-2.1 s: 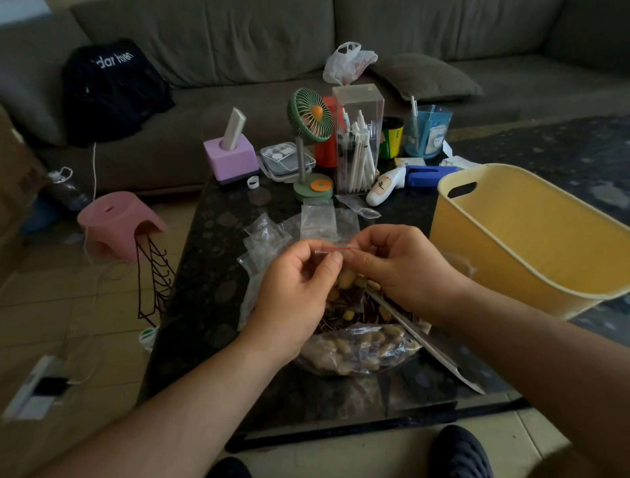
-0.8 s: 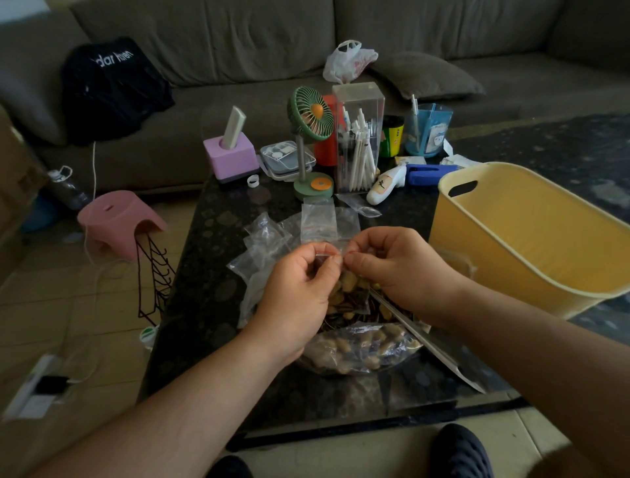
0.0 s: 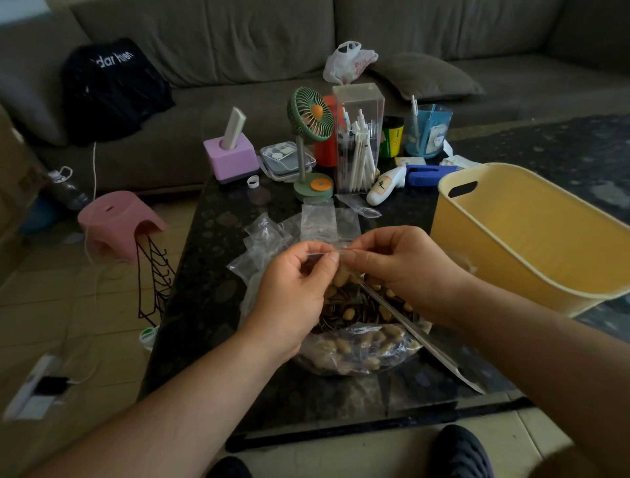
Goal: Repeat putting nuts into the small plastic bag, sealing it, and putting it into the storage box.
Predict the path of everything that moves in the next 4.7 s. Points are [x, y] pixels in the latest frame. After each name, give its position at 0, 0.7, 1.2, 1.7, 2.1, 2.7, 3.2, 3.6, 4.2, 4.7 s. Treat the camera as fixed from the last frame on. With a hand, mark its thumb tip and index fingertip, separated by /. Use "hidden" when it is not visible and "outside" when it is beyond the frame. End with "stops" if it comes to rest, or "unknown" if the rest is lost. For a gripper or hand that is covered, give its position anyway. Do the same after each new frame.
small clear zip bag: [342, 276] [344, 273] [339, 275] [354, 261] [355, 262] [354, 258] [390, 218] [550, 177] [527, 254] [514, 261]
yellow plastic storage box: [532, 240] [532, 240] [532, 240] [532, 240] [532, 240] [532, 240] [532, 240] [522, 263] [549, 254] [545, 255]
left hand: [333, 254]/[339, 252] [330, 255]/[339, 251] [320, 249]/[343, 250] [354, 268]/[348, 247] [362, 283]/[355, 256] [362, 285]/[354, 252] [385, 209]/[390, 212] [510, 219]/[479, 221] [553, 266]/[540, 249] [548, 265]/[533, 246]
right hand: [347, 258]/[346, 260] [353, 253]/[357, 260] [351, 246]/[348, 242] [353, 261]/[345, 252] [360, 264]/[345, 255] [362, 260]/[352, 256] [403, 207]/[391, 209] [551, 168]/[554, 166] [538, 246]/[525, 211] [525, 270]/[505, 245]

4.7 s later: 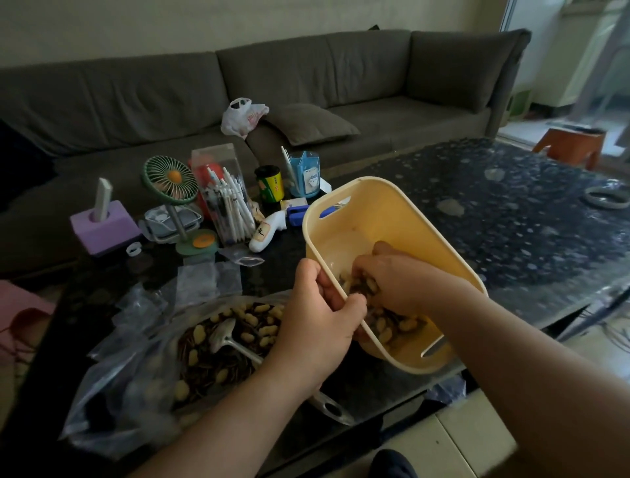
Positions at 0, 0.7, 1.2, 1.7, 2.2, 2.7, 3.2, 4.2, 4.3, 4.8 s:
small clear zip bag: [108, 348] [108, 348] [128, 347] [123, 345] [123, 295] [136, 304] [158, 329] [185, 344] [191, 347] [205, 352]
yellow plastic storage box: [389, 274] [366, 268] stops
left hand: [361, 292]/[343, 279] [274, 246]/[276, 239] [143, 372]/[139, 358] [130, 372]/[124, 379] [111, 317]/[101, 300] [138, 330]/[139, 314] [167, 355]/[138, 311] [193, 363]/[185, 323] [199, 365]/[194, 332] [209, 357]/[207, 358]
right hand: [370, 293]/[354, 272] [296, 251]/[279, 244] [186, 324]/[170, 325] [152, 333]/[136, 337] [97, 312]/[113, 308] [133, 314]/[140, 320] [168, 314]/[150, 309] [220, 340]/[223, 353] [250, 349]/[235, 361] [247, 331]/[222, 321]

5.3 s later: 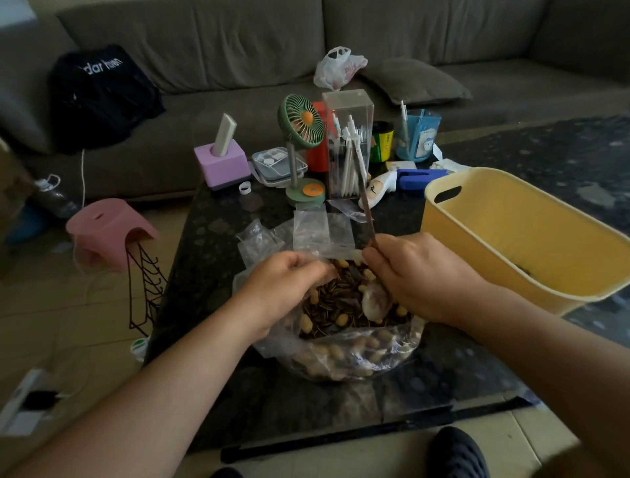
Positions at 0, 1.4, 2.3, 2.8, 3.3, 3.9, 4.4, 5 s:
small clear zip bag: [323, 273] hidden [331, 292] [333, 291] [330, 289] [330, 289] [327, 283] [325, 285]
long metal ladle: [371, 232] [391, 248] [428, 199] [403, 209] [393, 219] [391, 216] [404, 236] [383, 240]
left hand: [335, 262]/[330, 270] [319, 271]/[307, 272] [353, 306]/[340, 266] [357, 310]/[330, 252] [360, 304]/[337, 276] [353, 299]/[341, 278] [349, 288]/[342, 274] [346, 289]/[335, 265]
right hand: [363, 250]/[378, 268] [370, 265]/[364, 287] [400, 211]/[392, 236] [377, 230]/[377, 251] [366, 241]/[367, 259] [366, 238]/[363, 250] [368, 238]/[356, 238] [378, 257]/[383, 270]

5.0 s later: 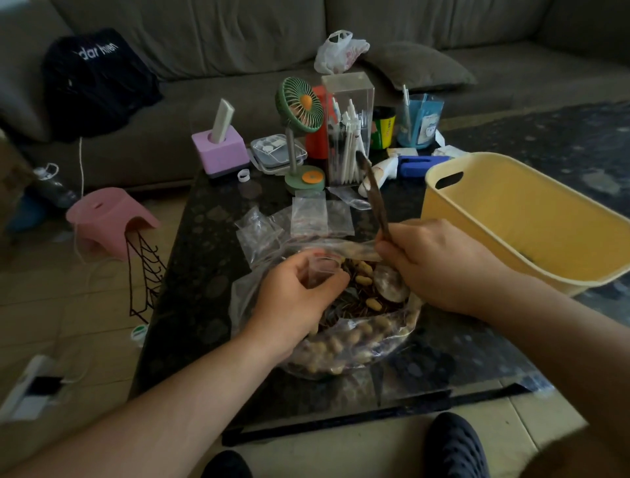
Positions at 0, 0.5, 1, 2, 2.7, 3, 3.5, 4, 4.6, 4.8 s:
small clear zip bag: [323, 271] [326, 276] [327, 278] [331, 278] [341, 280] [342, 280] [336, 277] [335, 275] [312, 283] [314, 279]
long metal ladle: [381, 225] [396, 219] [407, 214] [432, 214] [419, 189] [404, 201] [413, 214] [426, 208] [406, 305] [398, 315]
left hand: [344, 276]/[333, 251] [350, 280]/[341, 264] [348, 282]/[341, 264] [351, 292]/[330, 263] [369, 295]/[346, 262] [368, 291]/[346, 262] [366, 287]/[344, 261] [355, 277]/[340, 255] [294, 264]/[313, 260] [296, 263]/[314, 261]
right hand: [377, 242]/[382, 256] [392, 230]/[399, 244] [391, 234]/[395, 251] [410, 225]/[400, 244] [391, 207]/[384, 221] [379, 219]/[373, 229] [379, 223]/[366, 227] [390, 221]/[381, 229] [378, 282]/[347, 266] [381, 288]/[352, 277]

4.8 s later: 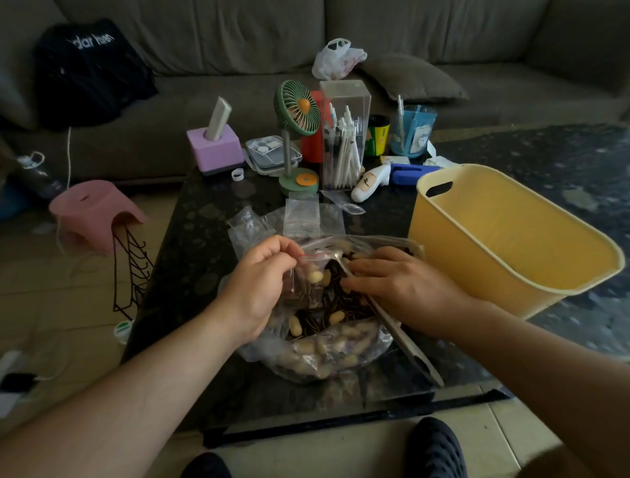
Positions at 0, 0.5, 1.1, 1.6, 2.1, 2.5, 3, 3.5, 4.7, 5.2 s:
small clear zip bag: [305, 279] [323, 274] [325, 258] [335, 270] [338, 261] [338, 262] [329, 265] [333, 272] [329, 268] [330, 268]
left hand: [288, 263]/[307, 261] [307, 253]/[315, 241] [336, 277]/[334, 247] [341, 277]/[343, 256] [343, 268]/[341, 255] [348, 281]/[341, 261] [351, 290]/[346, 262] [326, 253]/[334, 246] [315, 245]/[321, 245] [306, 240]/[313, 241]
right hand: [370, 291]/[342, 279] [335, 257]/[334, 249] [337, 260]/[333, 249] [339, 267]/[330, 252] [342, 259]/[331, 250] [339, 264]/[329, 253] [337, 257]/[328, 257] [340, 250]/[334, 250] [343, 239]/[339, 245] [345, 241]/[344, 245]

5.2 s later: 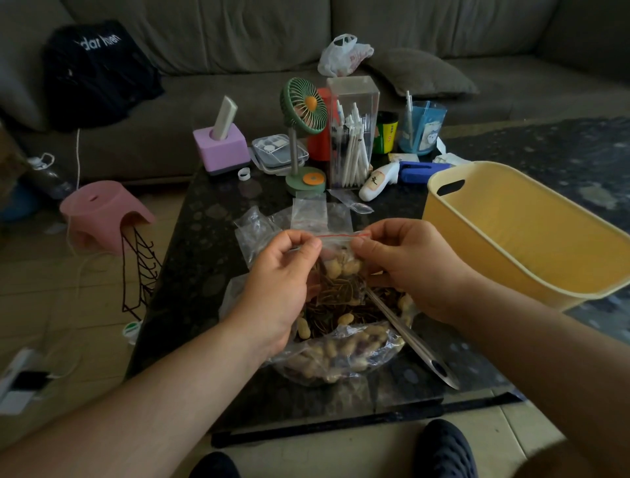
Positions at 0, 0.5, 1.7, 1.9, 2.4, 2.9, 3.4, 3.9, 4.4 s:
left hand: [314, 241]/[321, 243] [309, 239]/[322, 243] [324, 245]/[334, 247] [324, 246]/[332, 246] [330, 251]/[339, 250] stops
right hand: [354, 243]/[353, 247] [360, 240]/[356, 248] [355, 241]/[354, 250] [351, 243]/[350, 250] [352, 247]/[350, 254] [347, 251]/[344, 255] [343, 250]/[340, 256] [349, 249]/[349, 254] [354, 254]/[352, 250]

